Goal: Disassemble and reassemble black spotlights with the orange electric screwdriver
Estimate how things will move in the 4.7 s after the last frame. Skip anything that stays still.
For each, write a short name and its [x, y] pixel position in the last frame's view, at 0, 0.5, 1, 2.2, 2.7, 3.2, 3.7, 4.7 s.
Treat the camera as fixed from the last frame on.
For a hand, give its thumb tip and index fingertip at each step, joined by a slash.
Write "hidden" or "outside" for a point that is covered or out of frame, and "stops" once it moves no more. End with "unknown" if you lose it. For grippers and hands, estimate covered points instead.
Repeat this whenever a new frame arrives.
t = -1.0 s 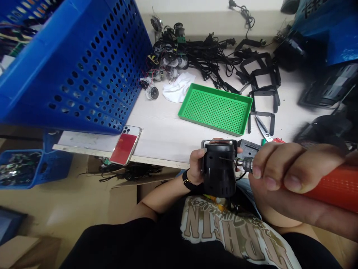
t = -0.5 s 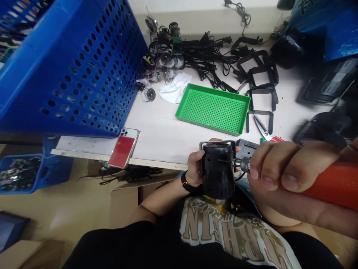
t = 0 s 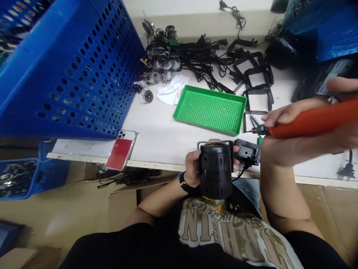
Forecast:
orange electric screwdriver: [325, 80] [327, 52] [268, 40] [268, 40] [268, 40] [268, 40] [299, 79] [317, 159]
black spotlight with cord: [215, 171] [214, 171] [220, 159] [220, 148] [224, 149] [217, 158] [216, 162] [220, 164]
left hand: [199, 150]/[223, 143] [197, 148]/[225, 146] [200, 142]/[213, 140] [202, 120]/[211, 117] [207, 122]/[220, 130] [213, 131]/[219, 140] [219, 136]/[219, 143] [221, 135]/[223, 146]

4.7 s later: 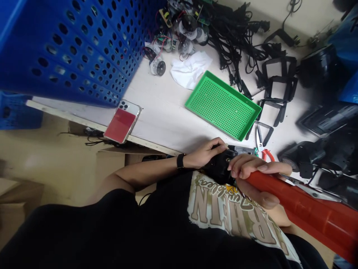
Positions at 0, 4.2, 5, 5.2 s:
orange electric screwdriver: [302, 208] outside stops
black spotlight with cord: [220, 167] hidden hidden [344, 180]
left hand: [230, 145]/[226, 151] [223, 161]/[218, 160] [230, 168]/[225, 165] [230, 159]/[227, 157]

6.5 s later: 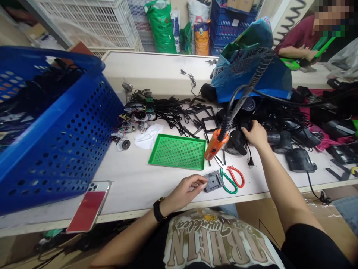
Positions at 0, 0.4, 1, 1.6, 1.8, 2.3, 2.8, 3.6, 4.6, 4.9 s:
orange electric screwdriver: [216, 144] [216, 144] [216, 144] [216, 144] [216, 144] [219, 149] [206, 161] [195, 167] [184, 167] [186, 167]
black spotlight with cord: [248, 126] [238, 139] [205, 183] [182, 182] [184, 186] [182, 187] [181, 187] [182, 187] [185, 186] [185, 185]
left hand: [207, 185]/[208, 184] [194, 186]/[196, 184] [193, 207]/[203, 173] [179, 186]/[184, 177] [182, 194]/[183, 177] [174, 188]/[181, 176] [177, 187]/[182, 174] [181, 187]/[178, 174] [185, 186]/[181, 173] [185, 184]/[183, 174]

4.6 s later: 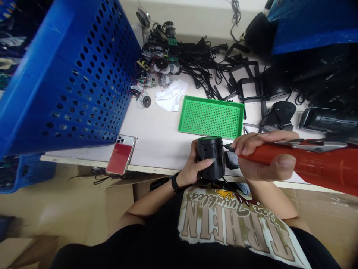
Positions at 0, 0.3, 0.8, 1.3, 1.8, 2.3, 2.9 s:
orange electric screwdriver: hidden hidden [282, 113] [304, 103] [242, 118] stops
black spotlight with cord: [210, 158] [211, 158] [210, 151] [217, 133] [224, 177] [282, 172] [212, 160]
left hand: [212, 159]/[206, 143] [211, 157]/[207, 145] [206, 154]/[214, 140] [208, 124]/[212, 126] [210, 152]/[221, 167] [217, 208]/[217, 198] [201, 165]/[202, 159]
right hand: [284, 160]/[270, 143] [304, 160]/[280, 137] [233, 133]/[243, 110] [246, 128]/[301, 85] [234, 178]/[223, 160] [259, 190]/[296, 169] [209, 172]/[225, 153]

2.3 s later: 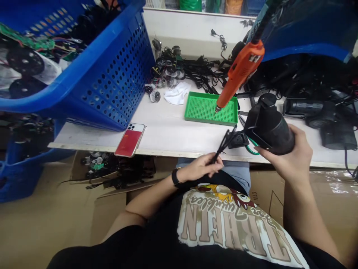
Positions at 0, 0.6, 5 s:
orange electric screwdriver: [239, 75] [239, 75] [239, 108]
black spotlight with cord: [271, 129] [214, 138] [209, 141]
left hand: [222, 166]/[221, 167] [204, 141]/[205, 139] [212, 137]/[209, 133]
right hand: [257, 148]/[281, 125] [212, 149]/[224, 132] [260, 107]/[246, 94]

